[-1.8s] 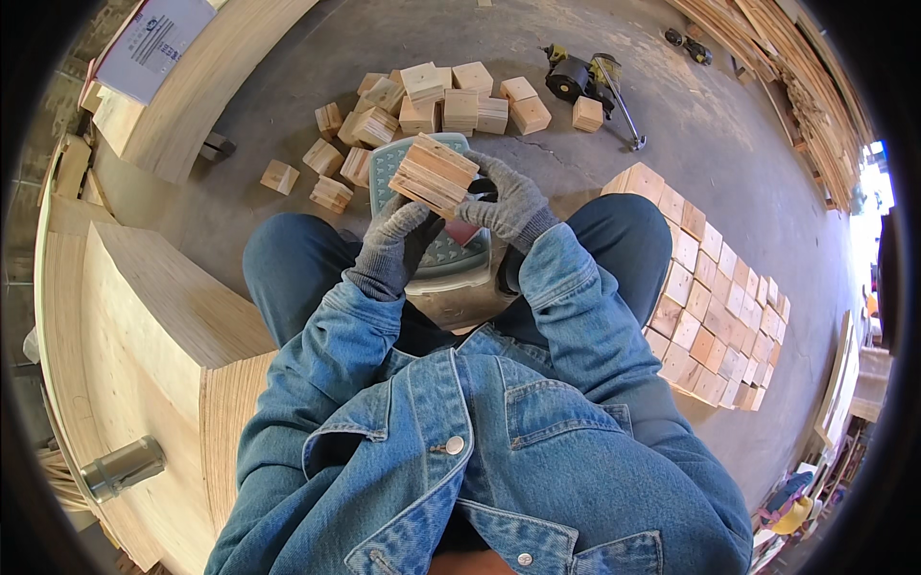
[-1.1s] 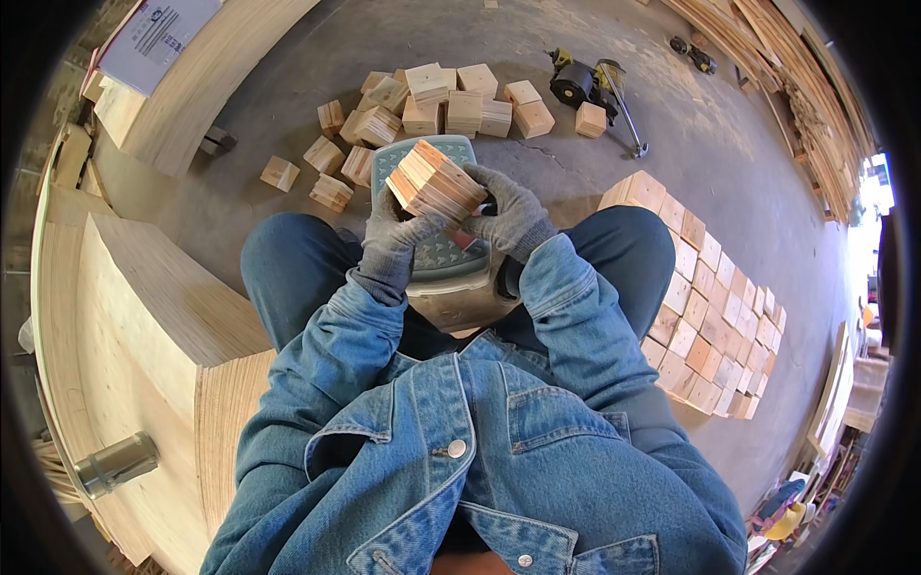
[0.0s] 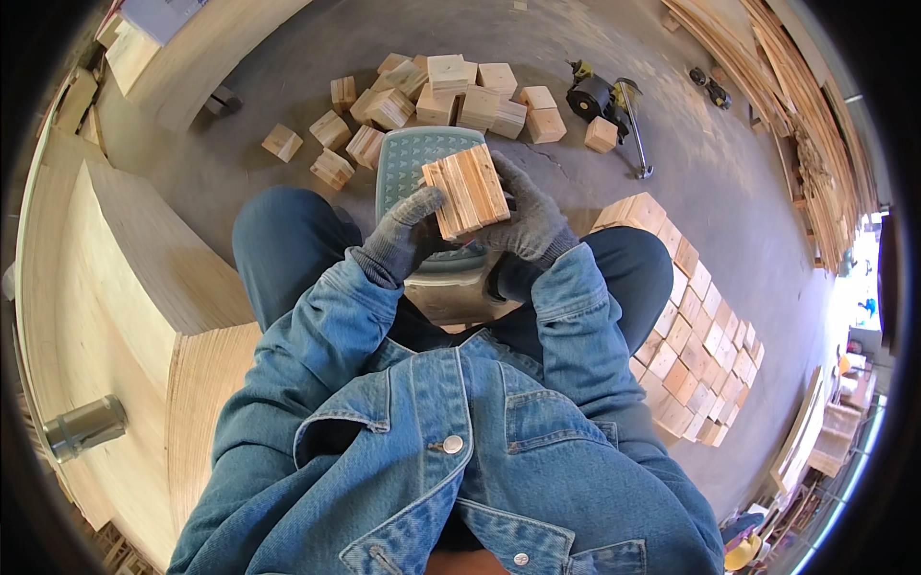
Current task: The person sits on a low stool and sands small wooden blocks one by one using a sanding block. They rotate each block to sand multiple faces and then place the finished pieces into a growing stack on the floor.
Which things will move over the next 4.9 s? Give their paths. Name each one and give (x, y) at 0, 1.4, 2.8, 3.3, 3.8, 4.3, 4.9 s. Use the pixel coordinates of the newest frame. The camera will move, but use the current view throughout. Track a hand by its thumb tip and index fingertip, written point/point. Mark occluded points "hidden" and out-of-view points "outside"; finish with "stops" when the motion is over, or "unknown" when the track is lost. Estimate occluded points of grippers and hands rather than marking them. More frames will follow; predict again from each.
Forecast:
laminated wooden block: (466, 193) (463, 193) (472, 182) (471, 182) (475, 182) (472, 184) (442, 178)
left hand: (431, 188)/(458, 177) (421, 179)/(436, 176) (423, 178)/(440, 179) (425, 185)/(437, 179) (422, 182)/(435, 175) (421, 175)/(435, 175) (403, 167)/(434, 166)
right hand: (466, 240)/(488, 155) (461, 240)/(477, 158) (467, 230)/(491, 161) (471, 205)/(485, 163) (484, 198)/(494, 164) (467, 220)/(494, 163) (492, 202)/(512, 152)

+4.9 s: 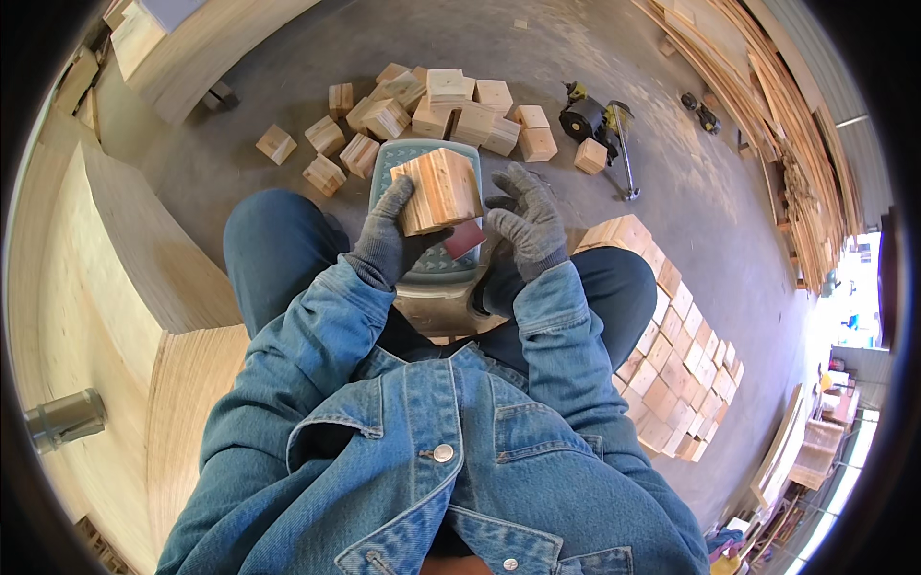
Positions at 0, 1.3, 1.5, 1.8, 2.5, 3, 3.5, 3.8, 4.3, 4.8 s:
laminated wooden block: (437, 191) (446, 216) (443, 217) (442, 217) (442, 216) (438, 209) (443, 207) (443, 207) (449, 209) (455, 200)
left hand: (401, 178)/(429, 179) (408, 188)/(440, 186) (406, 189)/(439, 184) (401, 187)/(437, 184) (406, 188)/(434, 184) (403, 197)/(432, 177) (422, 206)/(430, 171) (421, 201)/(432, 171) (421, 196)/(441, 184) (422, 189)/(428, 185)
right hand: (486, 218)/(507, 170) (469, 221)/(478, 186) (463, 226)/(475, 185) (467, 223)/(476, 183) (466, 224)/(474, 189) (469, 224)/(472, 188) (468, 235)/(469, 185) (474, 227)/(464, 191) (483, 222)/(462, 195) (476, 218)/(474, 198)

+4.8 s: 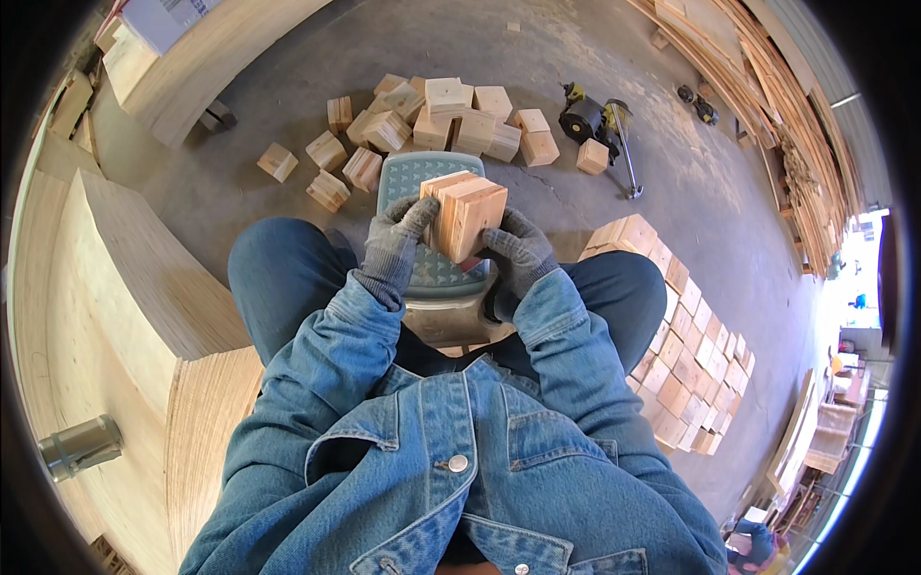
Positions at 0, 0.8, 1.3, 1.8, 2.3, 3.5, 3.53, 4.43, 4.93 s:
laminated wooden block: (463, 214) (446, 196) (459, 196) (454, 196) (479, 208) (705, 198) (712, 211) (606, 275) (607, 268)
red sandpaper sanding block: (469, 263) (469, 263) (469, 263) (469, 263) (469, 263) (469, 263) (469, 263) (484, 229) (480, 228)
left hand: (430, 206)/(436, 200) (439, 214)/(440, 188) (464, 231)/(444, 185) (440, 213)/(442, 185) (446, 218)/(449, 197) (390, 192)/(410, 181) (391, 194)/(410, 183) (406, 207)/(415, 202) (420, 214)/(424, 206)
right hand: (486, 231)/(482, 211) (494, 215)/(484, 204) (486, 219)/(465, 212) (484, 217)/(465, 215) (515, 207)/(493, 194) (728, 241)/(709, 208) (726, 249)/(709, 221) (613, 287)/(601, 295) (623, 276)/(609, 284)

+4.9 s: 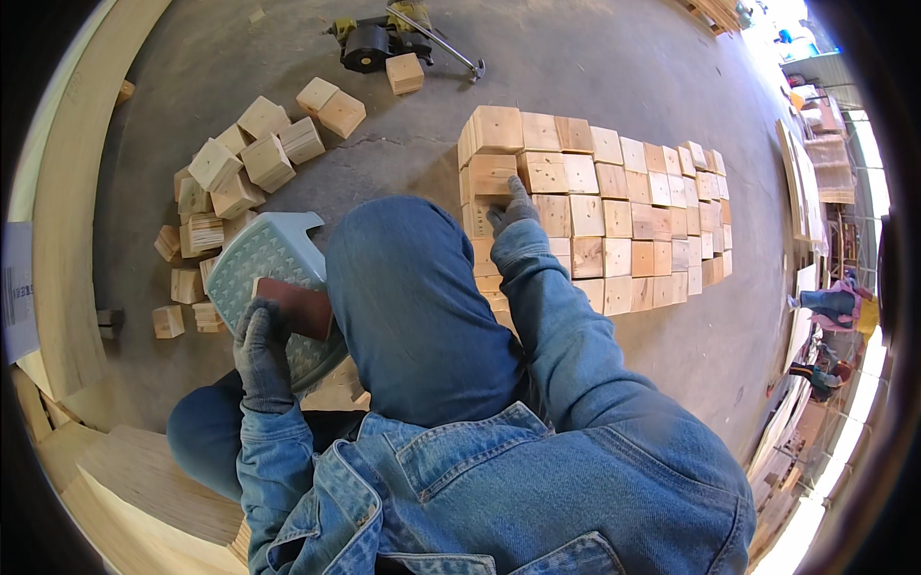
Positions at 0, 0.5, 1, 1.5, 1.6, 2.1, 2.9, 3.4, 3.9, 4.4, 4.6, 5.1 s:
laminated wooden block: (492, 177) (497, 178) (499, 170) (503, 169) (501, 169) (458, 209) stops
red sandpaper sanding block: (294, 308) (294, 306) (295, 306) (298, 306) (296, 306) (289, 309) (267, 308) (279, 298) (287, 296) stops
laminated wooden block: (341, 114) (341, 114) (341, 114) (341, 114) (341, 114) (341, 114) (341, 114) (341, 114) (341, 114) (341, 114) (341, 114) (339, 148)
right hand: (514, 176)/(508, 189) (490, 189)/(475, 204) (498, 179)/(486, 185) (498, 183)/(487, 187) (493, 185)/(482, 191) (472, 194)/(469, 192) (374, 75)/(400, 28) (358, 120)/(373, 78) (338, 125)/(336, 84) (329, 115)/(342, 78) (334, 117)/(354, 86) (341, 138)/(367, 105)

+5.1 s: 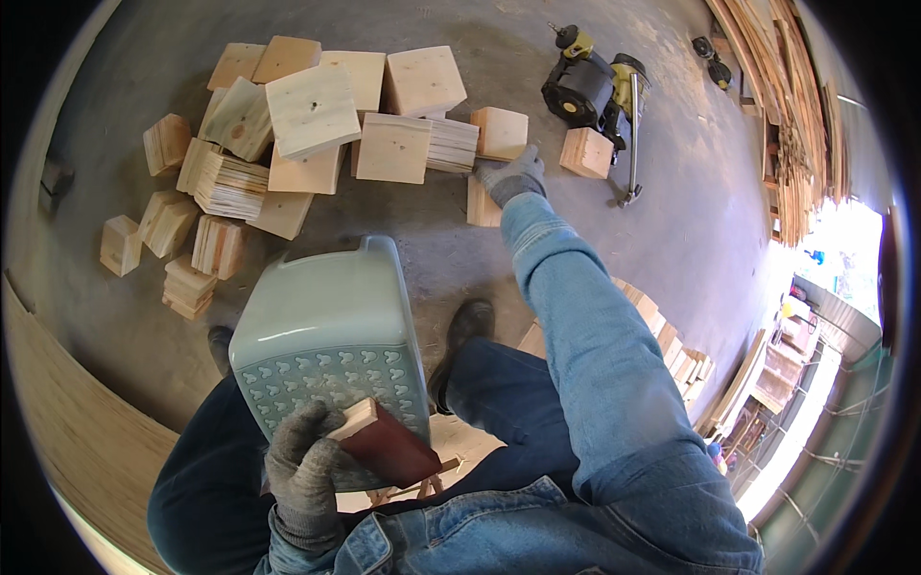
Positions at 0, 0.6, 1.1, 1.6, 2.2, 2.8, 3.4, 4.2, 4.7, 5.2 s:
red sandpaper sanding block: (386, 443) (398, 442) (395, 436) (396, 447) (397, 551) (400, 515) (403, 480) (452, 453) (390, 530) (323, 468)
laminated wooden block: (587, 152) (587, 152) (588, 152) (565, 187) (482, 404) (350, 521) (316, 487) (349, 432) (345, 436) (353, 424)
laminated wooden block: (486, 201) (429, 230) (429, 230) (429, 230) (429, 230) (429, 230) (429, 230) (429, 230) (429, 230) hidden
left hand: (330, 447)/(318, 410) (340, 451)/(324, 407) (316, 450)/(313, 409) (328, 474)/(316, 429) (342, 564)/(294, 520) (309, 520)/(294, 467) (319, 495)/(264, 433) (367, 436)/(290, 389) (372, 440)/(312, 376) (380, 416)/(310, 384)
right hand: (479, 168)/(527, 149) (535, 177)/(556, 180) (571, 161)/(611, 160) (553, 189)/(581, 189) (510, 409)/(501, 361) (390, 519)/(371, 467) (419, 454)/(428, 396) (424, 433)/(477, 380) (395, 497)/(389, 478) (334, 426)/(325, 378)

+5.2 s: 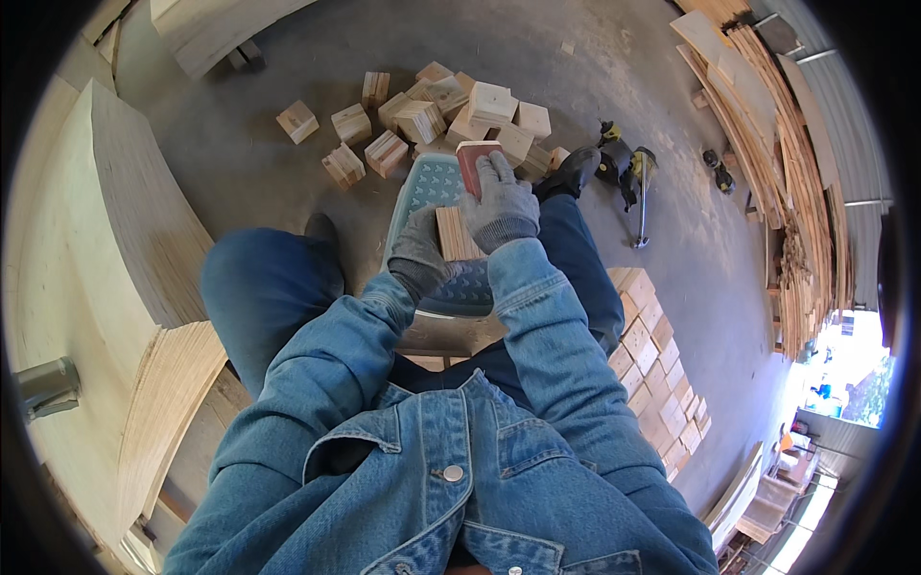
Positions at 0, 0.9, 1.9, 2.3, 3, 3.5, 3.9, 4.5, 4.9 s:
red sandpaper sanding block: (482, 172) (488, 192) (495, 270) (491, 186) (484, 222) (490, 255) (466, 198) (468, 267) (462, 191)
left hand: (466, 260)/(440, 208) (463, 261)/(441, 209) (469, 262)/(448, 213) (468, 262)/(447, 212) (467, 252)/(448, 213) (474, 257)/(452, 214) (469, 243)/(458, 211) (472, 251)/(456, 220) (474, 248)/(464, 212)
right hand: (468, 200)/(484, 165) (472, 227)/(488, 187) (481, 306)/(490, 263) (477, 219)/(488, 178) (470, 260)/(481, 217) (476, 292)/(484, 249) (456, 234)/(463, 195) (463, 308)/(464, 266) (454, 229)/(461, 188)

